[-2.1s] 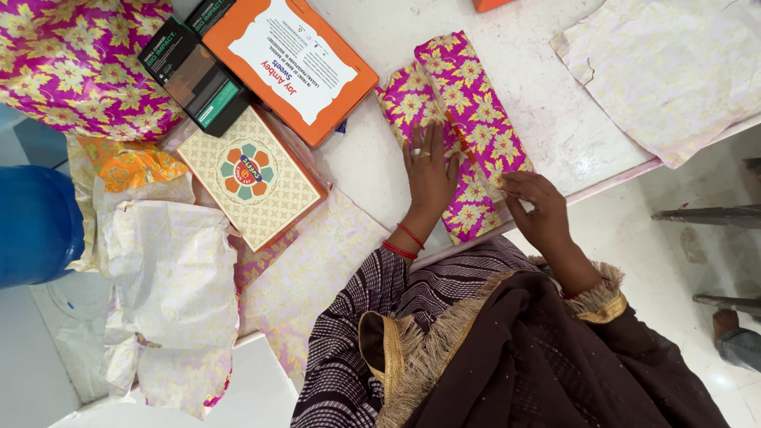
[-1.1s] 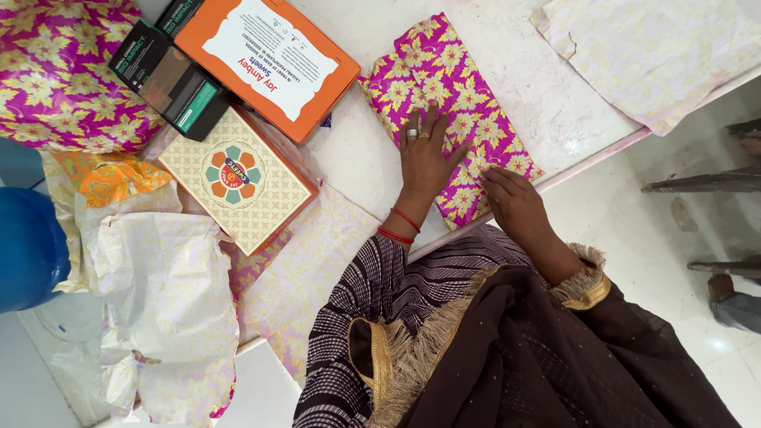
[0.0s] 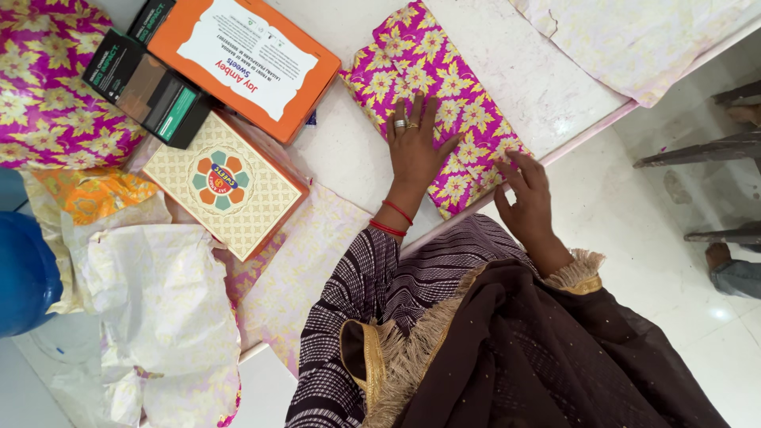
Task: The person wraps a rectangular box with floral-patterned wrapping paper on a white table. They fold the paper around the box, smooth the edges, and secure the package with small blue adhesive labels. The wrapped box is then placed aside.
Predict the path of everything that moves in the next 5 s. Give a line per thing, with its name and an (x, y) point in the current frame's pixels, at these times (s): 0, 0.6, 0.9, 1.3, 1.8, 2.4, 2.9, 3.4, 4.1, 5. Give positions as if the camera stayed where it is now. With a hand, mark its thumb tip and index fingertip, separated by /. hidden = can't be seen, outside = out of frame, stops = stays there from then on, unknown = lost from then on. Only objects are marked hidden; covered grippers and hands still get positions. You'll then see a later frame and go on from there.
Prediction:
left hand: (460, 136)/(432, 99) (460, 132)/(438, 98) (461, 135)/(437, 99) (461, 135)/(437, 100) (466, 137)/(434, 100) (475, 149)/(447, 96) (477, 184)/(447, 99) (474, 184)/(447, 100) stops
right hand: (496, 188)/(496, 164) (494, 183)/(486, 168) (492, 183)/(485, 168) (495, 186)/(491, 164) (503, 166)/(494, 152) (502, 171)/(494, 159) (492, 176)/(493, 169) (489, 174)/(488, 166) (472, 200)/(476, 178) (508, 149)/(518, 151)

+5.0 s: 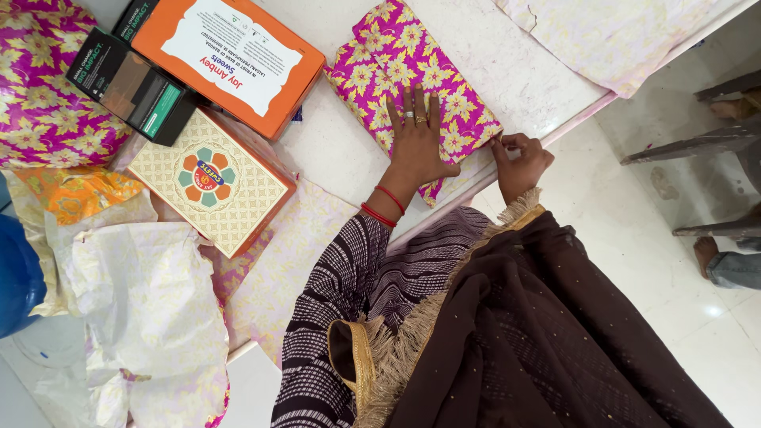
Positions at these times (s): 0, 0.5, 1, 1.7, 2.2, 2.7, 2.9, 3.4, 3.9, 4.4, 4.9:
left hand: (456, 172)/(429, 96) (456, 170)/(429, 95) (458, 167)/(430, 94) (457, 170)/(429, 94) (462, 169)/(431, 94) (459, 160)/(446, 76) (459, 160)/(465, 64) (462, 159)/(478, 136) (493, 142)/(474, 139) (494, 142)/(475, 138) (497, 143)/(478, 134)
right hand: (492, 141)/(501, 143) (478, 159)/(490, 136) (422, 211)/(485, 148) (430, 190)/(486, 145) (429, 190)/(487, 146) (429, 190)/(486, 146) (429, 190)/(486, 145) (427, 187)/(487, 146) (429, 191)/(484, 152) (493, 159)/(499, 154) (494, 145)/(497, 120)

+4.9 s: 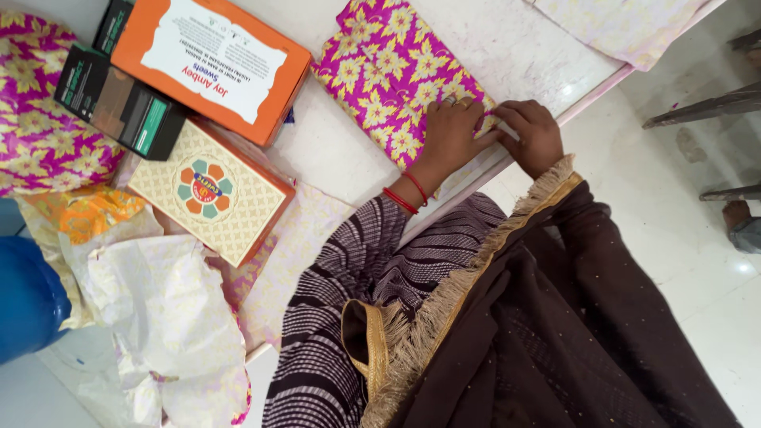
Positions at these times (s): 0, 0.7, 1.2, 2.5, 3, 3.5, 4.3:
left hand: (498, 134)/(478, 126) (426, 197)/(438, 176) (433, 192)/(432, 184) (435, 192)/(437, 180) (438, 193)/(437, 181) (434, 192)/(438, 178) (440, 194)/(439, 177)
right hand: (496, 136)/(497, 110) (491, 136)/(493, 117) (493, 135)/(494, 116) (510, 145)/(497, 136) (510, 145)/(495, 137) (505, 143)/(492, 137) (504, 140)/(493, 137)

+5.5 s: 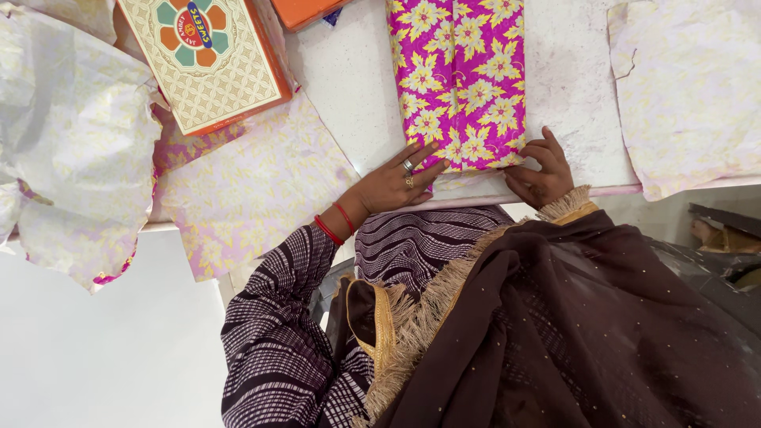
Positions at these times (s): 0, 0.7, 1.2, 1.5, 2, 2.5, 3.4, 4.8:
left hand: (431, 194)/(439, 171) (425, 189)/(427, 180) (425, 190)/(426, 179) (424, 188)/(425, 177) (429, 186)/(421, 183) (448, 181)/(471, 162) (449, 182)/(465, 156) (458, 181)/(469, 157)
right hand: (509, 177)/(508, 170) (509, 174)/(511, 168) (510, 171)/(512, 172) (512, 169)/(515, 172) (511, 161)/(516, 165) (510, 164)/(505, 157) (507, 163)/(493, 153) (496, 167)/(494, 155)

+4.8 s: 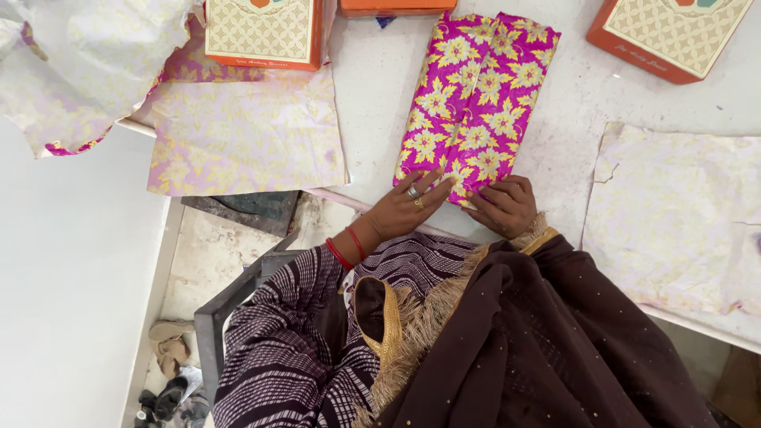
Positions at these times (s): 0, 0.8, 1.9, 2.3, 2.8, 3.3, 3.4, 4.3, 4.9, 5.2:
box in magenta floral wrapping paper: (476, 107) (473, 109) (471, 117) (471, 117) (479, 114) (478, 115) (479, 115) (487, 114) stops
right hand: (467, 209)/(469, 195) (465, 92)/(462, 77) outside/(497, 17) (496, 30)/(505, 30) (511, 19)/(513, 25) (514, 13)/(515, 20) (516, 14)/(520, 23) (517, 20)/(523, 21) (525, 6)/(520, 7) (538, 25)/(537, 1)

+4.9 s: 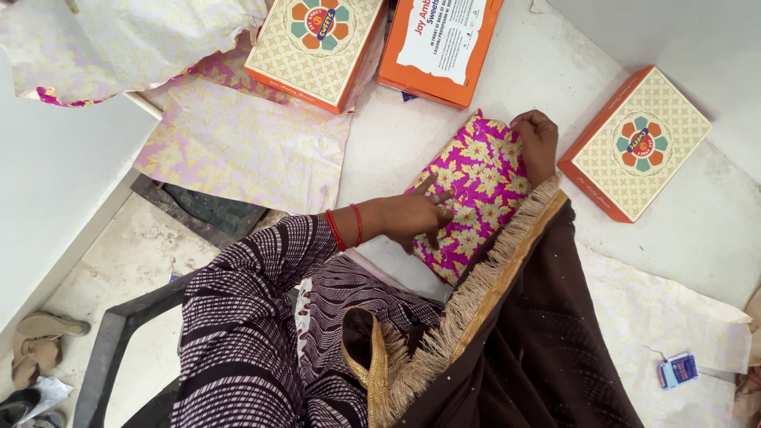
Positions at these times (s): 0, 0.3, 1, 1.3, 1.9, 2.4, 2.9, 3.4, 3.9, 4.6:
left hand: (403, 253)/(431, 252) (403, 254)/(430, 252) (402, 254)/(432, 252) (402, 254)/(433, 252) (403, 254)/(433, 251) (402, 254)/(428, 247) (413, 245)/(449, 225) (407, 244)/(438, 230) (383, 243)/(405, 233) (460, 138)/(467, 114)
right hand: (518, 125)/(514, 124) (524, 142)/(527, 125) (504, 144)/(510, 139) (505, 143)/(507, 139) (490, 147)/(501, 146) (475, 133)/(501, 146) (498, 122)/(502, 145) (503, 124)/(501, 149) (497, 126)/(495, 151) (494, 131)/(496, 151)

